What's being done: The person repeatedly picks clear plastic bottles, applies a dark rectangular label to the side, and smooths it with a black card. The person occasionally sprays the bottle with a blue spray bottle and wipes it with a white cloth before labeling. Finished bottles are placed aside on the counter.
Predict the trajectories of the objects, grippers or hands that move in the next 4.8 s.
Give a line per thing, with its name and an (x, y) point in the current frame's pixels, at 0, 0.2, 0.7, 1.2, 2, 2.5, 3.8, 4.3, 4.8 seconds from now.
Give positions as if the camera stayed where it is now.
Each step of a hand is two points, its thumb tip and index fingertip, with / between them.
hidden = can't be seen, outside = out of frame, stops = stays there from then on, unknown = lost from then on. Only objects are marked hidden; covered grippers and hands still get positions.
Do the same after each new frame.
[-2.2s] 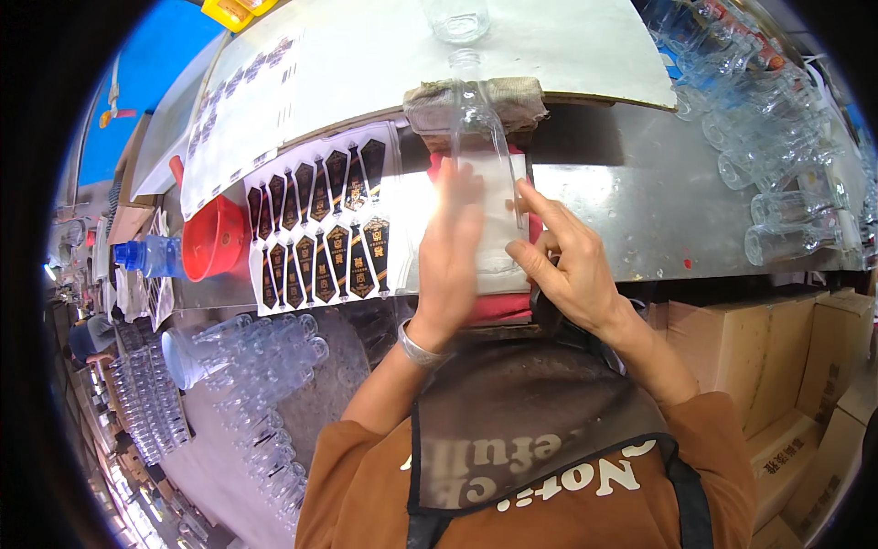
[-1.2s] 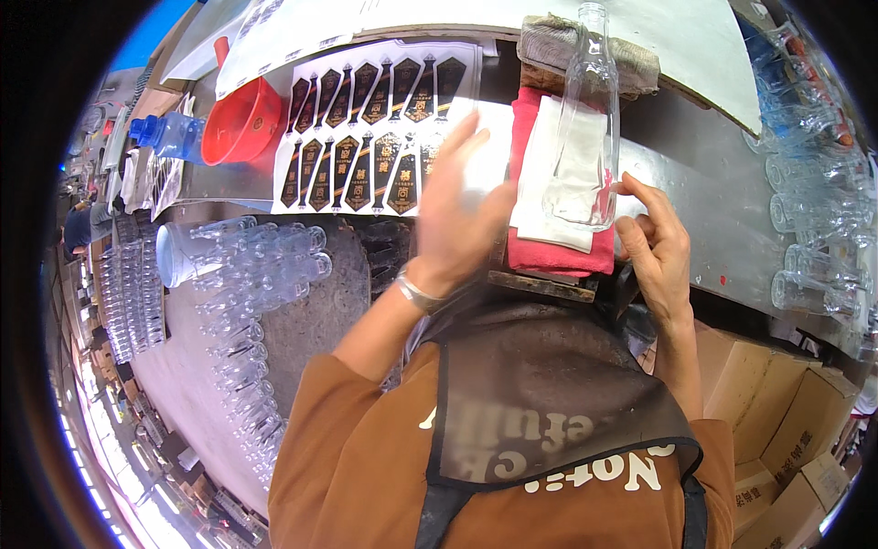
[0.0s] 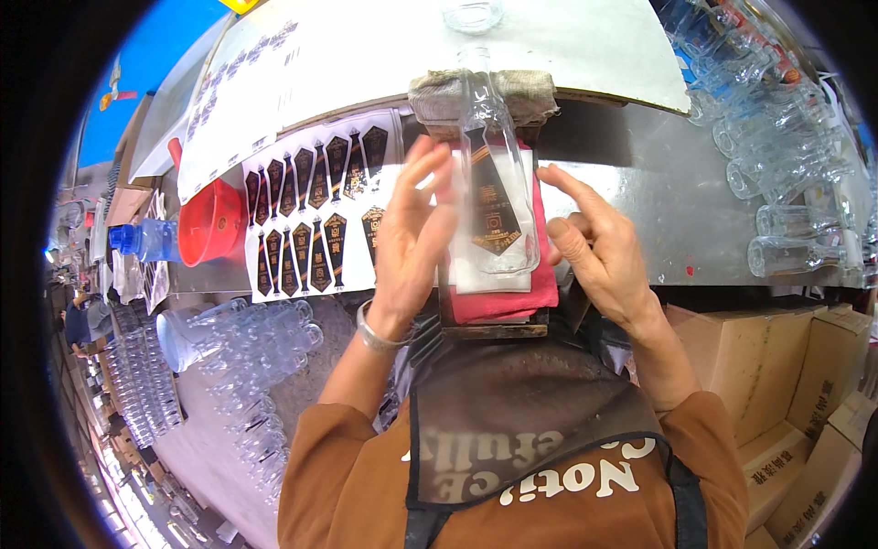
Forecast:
black and gold tie-shaped label: (490, 202) (503, 195) (505, 194) (503, 192) (497, 182) (497, 182) (498, 191) (498, 193) (500, 199)
left hand: (475, 224)/(452, 159) (497, 214)/(473, 142) (501, 201)/(488, 130) (497, 213)/(462, 125) (486, 222)/(459, 159) (486, 224)/(459, 160) (490, 184)/(484, 117) (489, 184)/(484, 119) (490, 185)/(433, 101)
right hand: (552, 223)/(547, 184) (538, 209)/(531, 181) (515, 231)/(524, 191) (520, 222)/(525, 186) (508, 221)/(522, 177) (505, 224)/(523, 181) (514, 225)/(521, 180) (514, 225)/(521, 181) (573, 122)/(560, 110)

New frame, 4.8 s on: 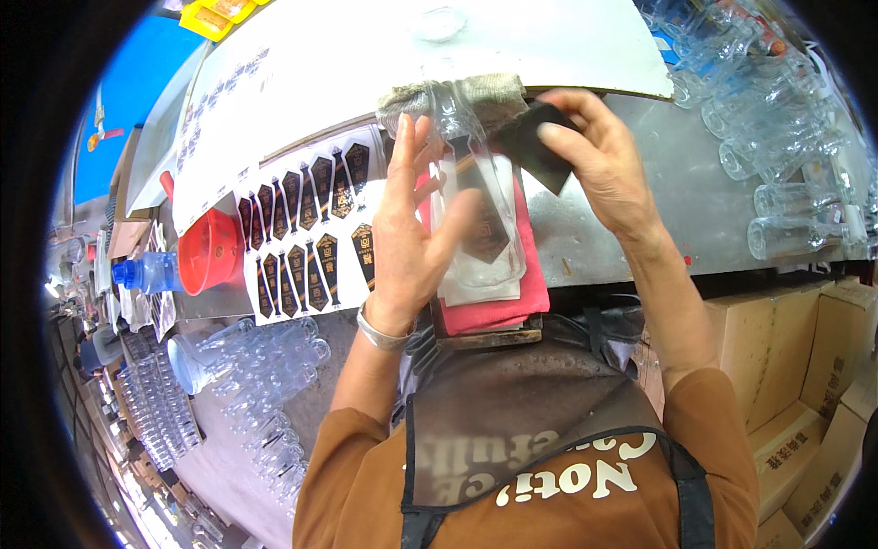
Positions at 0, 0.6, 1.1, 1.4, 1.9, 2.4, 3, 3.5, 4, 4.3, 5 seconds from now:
black and gold tie-shaped label: (480, 209) (483, 206) (488, 225) (479, 200) (475, 202) (488, 200) (478, 208) (480, 204) (479, 204) (481, 180) (481, 180)
black smoothing card: (536, 144) (481, 69) (477, 82) (475, 89) (483, 302) (504, 205) (529, 85) (562, 138) (492, 114) (475, 297) (577, 277)
left hand: (470, 195)/(404, 116) (477, 193)/(400, 115) (498, 288)/(420, 184) (495, 291)/(412, 184) (492, 289)/(413, 185) (500, 294)/(422, 192) (451, 131)/(448, 140) (439, 113)/(473, 139) (417, 125)/(470, 131) (395, 200)/(390, 164) (520, 275)/(430, 176)
right hand: (549, 122)/(536, 110) (479, 86)/(459, 60) (486, 216)/(456, 202) (487, 121)/(468, 95) (525, 291)/(506, 287) (474, 310)/(471, 297) (553, 73)/(545, 39) (577, 122)/(568, 91) (503, 112)/(494, 72) (487, 258)/(461, 250) (544, 187)/(512, 225)

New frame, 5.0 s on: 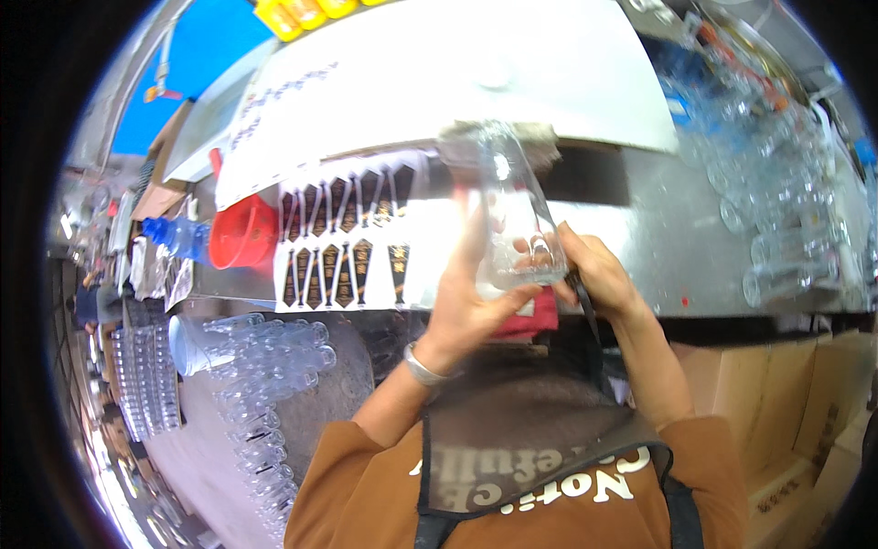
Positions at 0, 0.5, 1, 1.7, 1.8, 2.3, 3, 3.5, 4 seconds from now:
black smoothing card: (583, 302) (599, 314) (598, 309) hidden hidden hidden (580, 257) (559, 221) (517, 174)
clear barcode label: hidden (296, 79) (293, 130) (425, 157) (481, 195) (505, 215) (510, 230) stops
left hand: (535, 290)/(471, 199) (346, 124)/(308, 100) (337, 149)/(308, 135) (429, 206)/(417, 163) (490, 254)/(490, 191) (509, 250)/(501, 192) (507, 242)/(504, 193) (509, 239)/(501, 188) (514, 279)/(455, 188)
right hand: (562, 221)/(532, 253) (575, 251)/(576, 235) (582, 246)/(581, 227) (527, 295)/(539, 233) (526, 295)/(538, 233) (530, 292)/(538, 229) (596, 226)/(580, 221) (564, 215)/(557, 185) (526, 163)/(505, 125)

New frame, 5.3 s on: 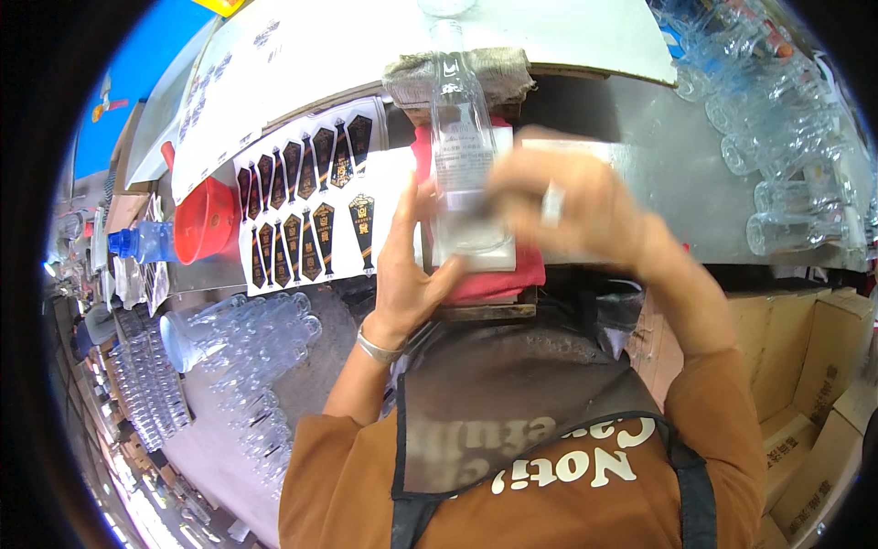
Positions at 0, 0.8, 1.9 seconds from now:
clear bottle: (464, 148) (388, 237) hidden
black smoothing card: (473, 210) (508, 246) (506, 202)
clear barcode label: (464, 165) (412, 266) hidden
left hand: (461, 256)/(405, 171) (312, 166)/(326, 127) (255, 366)/(242, 373)
right hand: (509, 193)/(504, 170) (531, 261)/(502, 230) (520, 188)/(502, 149)

